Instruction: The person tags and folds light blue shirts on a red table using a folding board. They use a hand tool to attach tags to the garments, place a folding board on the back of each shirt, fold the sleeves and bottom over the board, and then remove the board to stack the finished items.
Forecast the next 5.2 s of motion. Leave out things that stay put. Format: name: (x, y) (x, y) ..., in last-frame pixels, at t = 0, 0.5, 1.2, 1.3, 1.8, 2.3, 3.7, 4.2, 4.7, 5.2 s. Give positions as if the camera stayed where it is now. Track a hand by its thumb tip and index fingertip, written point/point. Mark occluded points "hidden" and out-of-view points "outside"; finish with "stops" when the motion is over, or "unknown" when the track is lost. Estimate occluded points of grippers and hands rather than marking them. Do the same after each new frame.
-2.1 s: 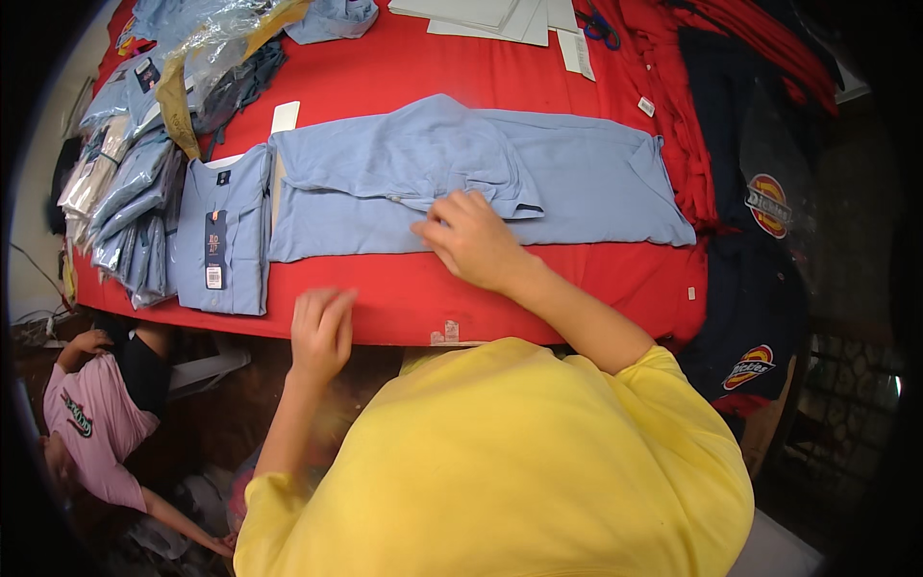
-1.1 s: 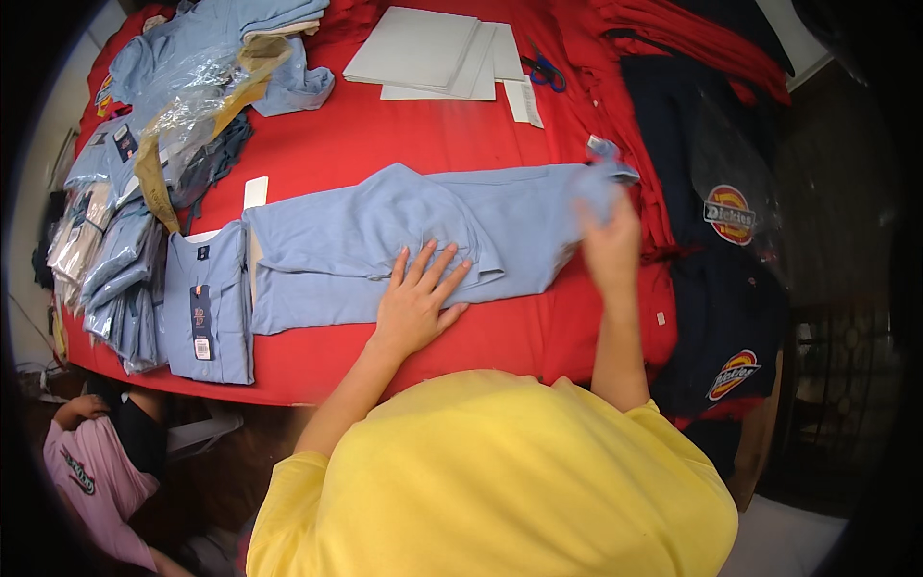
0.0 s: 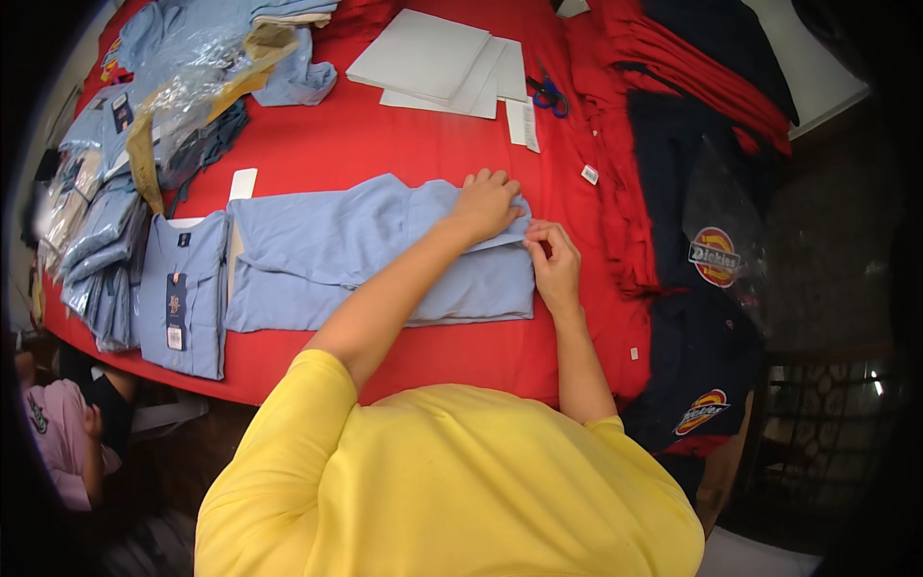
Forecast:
light blue shirt with hang tag: (381, 257) (382, 251) (376, 257) (377, 253) (379, 255) (324, 257) (357, 240) (350, 238) (358, 247) (383, 242)
left hand: (521, 207)/(510, 191) (513, 196)/(498, 184) (526, 220)/(547, 186) (512, 235)/(541, 216) (506, 231)/(500, 209) (412, 230)/(404, 213) (332, 281)/(305, 241) (316, 285)/(307, 278) (349, 346)/(337, 304) (316, 182)/(300, 174)
right hand: (529, 240)/(533, 237) (506, 252)/(504, 218) (518, 248)/(516, 228) (521, 245)/(519, 225) (526, 268)/(530, 238) (463, 269)/(457, 180) (462, 215)/(461, 214) (433, 237)/(417, 214) (361, 265)/(352, 223) (358, 305)/(348, 266)

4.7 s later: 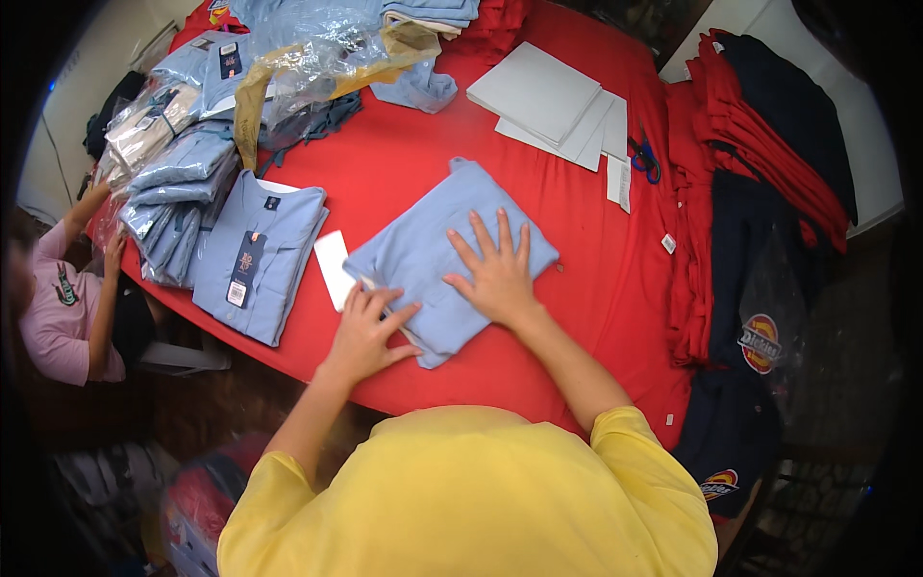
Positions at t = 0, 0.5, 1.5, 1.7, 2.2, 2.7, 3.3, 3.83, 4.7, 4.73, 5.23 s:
light blue shirt with hang tag: (450, 260) (475, 261) (475, 270) (476, 272) (475, 272) (475, 273) (475, 280) (476, 276) (471, 283) (471, 284) (497, 273)
left hand: (415, 349)/(416, 307) (425, 188)/(409, 175) (426, 214)/(417, 206) (408, 299)/(398, 288) (394, 318)/(386, 326) (395, 323)/(377, 321) (399, 332)/(399, 321) (412, 340)/(399, 330) (389, 342)/(402, 325) (390, 339)/(403, 322) (382, 217)/(388, 179)
right hand: (448, 277)/(450, 236) (436, 313)/(437, 275) (547, 300)/(550, 293) (528, 331)/(531, 330) (517, 338)/(528, 351) (513, 356)/(535, 354) (531, 348)/(534, 345) (462, 311)/(463, 308) (523, 364)/(523, 325) (524, 364)/(521, 327) (626, 276)/(610, 239)

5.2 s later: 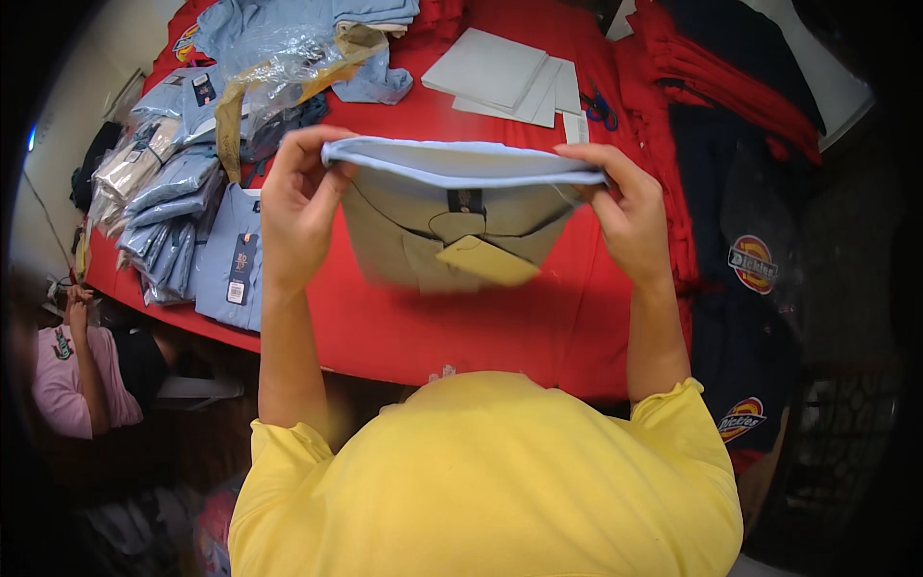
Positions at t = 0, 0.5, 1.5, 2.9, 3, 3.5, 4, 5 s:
light blue shirt with hang tag: (461, 209) (435, 274) (431, 263) (433, 259) (431, 258) (433, 253) (423, 259) (238, 259)
left hand: (350, 175)/(350, 141) (379, 199)/(382, 200) (480, 192)/(460, 176) (426, 280)/(401, 238) (416, 277)/(396, 237) (419, 281)/(403, 255) (380, 216)/(381, 194) (315, 255)/(298, 225)
right hand: (586, 194)/(560, 159) (484, 197)/(473, 193) (547, 254)/(555, 247) (561, 361)/(564, 353) (560, 369)/(562, 360) (532, 252)/(531, 237) (491, 206)/(486, 172) (327, 209)/(319, 194)

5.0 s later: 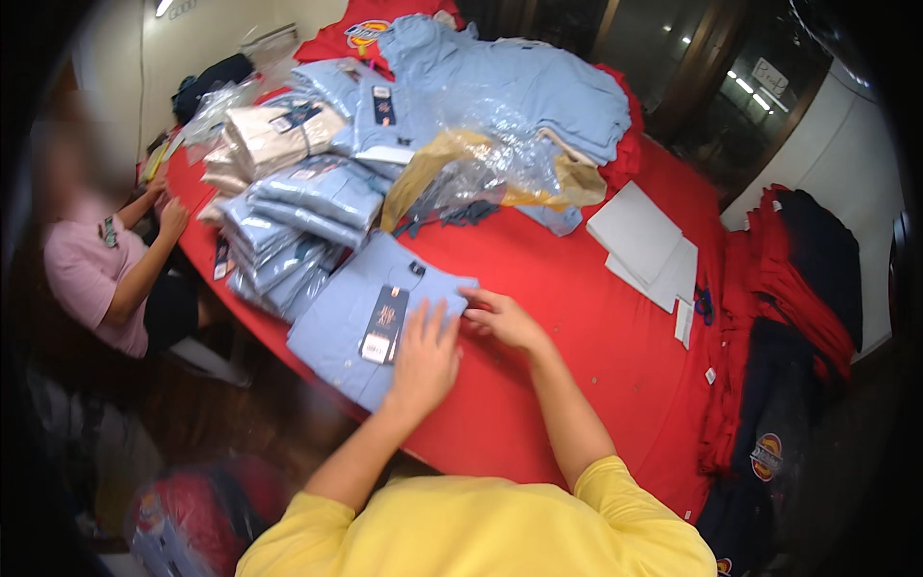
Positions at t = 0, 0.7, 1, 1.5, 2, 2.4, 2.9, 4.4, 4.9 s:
light blue shirt with hang tag: (512, 84) (556, 77) (650, 102) (593, 403) (561, 407) (642, 441) (614, 357) (595, 401) (591, 392)
left hand: (457, 353)/(456, 320) (503, 417)/(512, 395) (500, 407)/(505, 392) (571, 356)/(574, 342) (600, 327)/(596, 307) (490, 253)/(500, 253) (545, 310)/(537, 294) (483, 406)/(487, 381) (551, 373)/(560, 356)
right hand: (475, 309)/(469, 288) (664, 94)/(662, 98) (820, 180)/(816, 173) (656, 420)/(648, 410) (613, 351)/(624, 339) (803, 462)/(806, 450) (685, 434)/(691, 426) (657, 475)/(673, 464) (670, 419)/(679, 404)

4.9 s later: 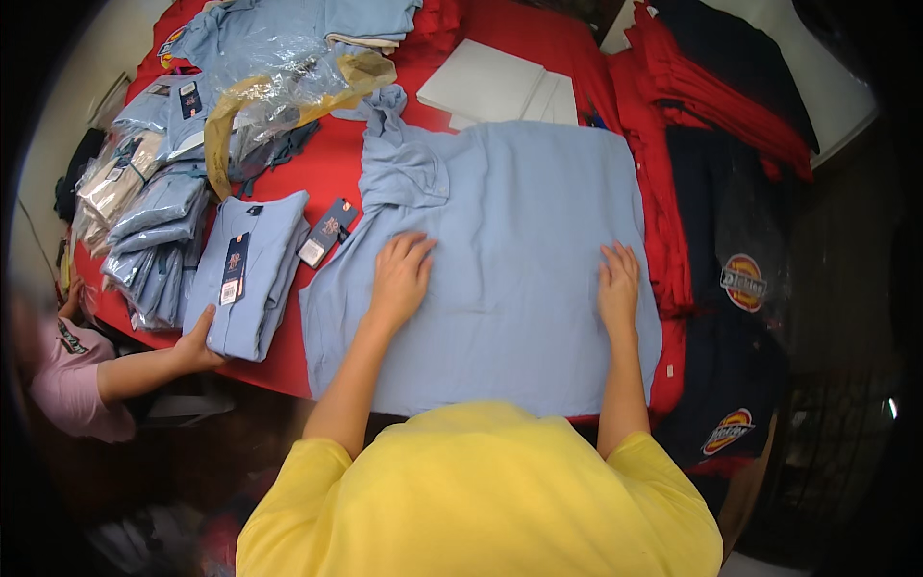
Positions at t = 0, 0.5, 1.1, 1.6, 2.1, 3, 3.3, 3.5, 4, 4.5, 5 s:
light blue shirt with hang tag: (498, 267) (478, 269) (481, 271) (477, 265) (481, 253) (442, 252) (470, 312) (467, 316) (488, 250) (481, 250) (481, 250)
cardboard folding board: (482, 81) (482, 81) (482, 81) (482, 81) (482, 81) (544, 61) (476, 231) (475, 237) (376, 242) stops
left hand: (428, 263)/(430, 240) (315, 148)/(294, 128) (375, 161)/(358, 162) (357, 120)/(348, 107) (377, 120)/(370, 110) (316, 222)/(295, 207) (303, 215)/(284, 222) (305, 296)/(290, 304) (287, 295)/(273, 289) (290, 284)/(275, 269) (377, 253)/(352, 228)
right hand: (602, 267)/(608, 248) (593, 204)/(606, 187) (593, 206)/(606, 188) (594, 205)/(606, 187) (573, 170)/(577, 155) (597, 110)/(599, 98) (553, 237)/(551, 226) (552, 249)/(551, 238) (450, 246)/(458, 218) (432, 268)/(432, 241) (435, 271)/(433, 239)

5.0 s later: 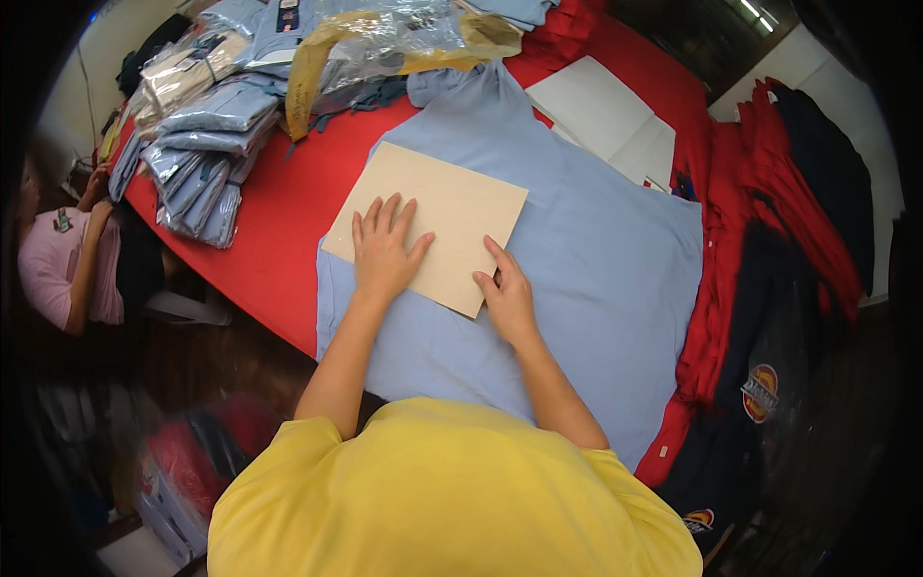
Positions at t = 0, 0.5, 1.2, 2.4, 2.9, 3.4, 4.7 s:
light blue shirt with hang tag: (541, 274) (541, 274) (523, 255) (526, 302) (536, 319) (519, 312) (489, 289)
cardboard folding board: (427, 226) (433, 226) (434, 226) (466, 289) stops
left hand: (429, 236)/(411, 202) (432, 236)/(416, 200) (432, 246)/(414, 203) (390, 239)/(404, 214) (374, 240)/(396, 215) (370, 243)/(385, 217) (379, 151)/(388, 148)
right hand: (482, 275)/(491, 241) (634, 304)/(649, 293) (493, 108)/(503, 101) (678, 291)/(682, 280) (666, 303)/(680, 285) (637, 329)/(669, 318) (397, 282)/(409, 245)

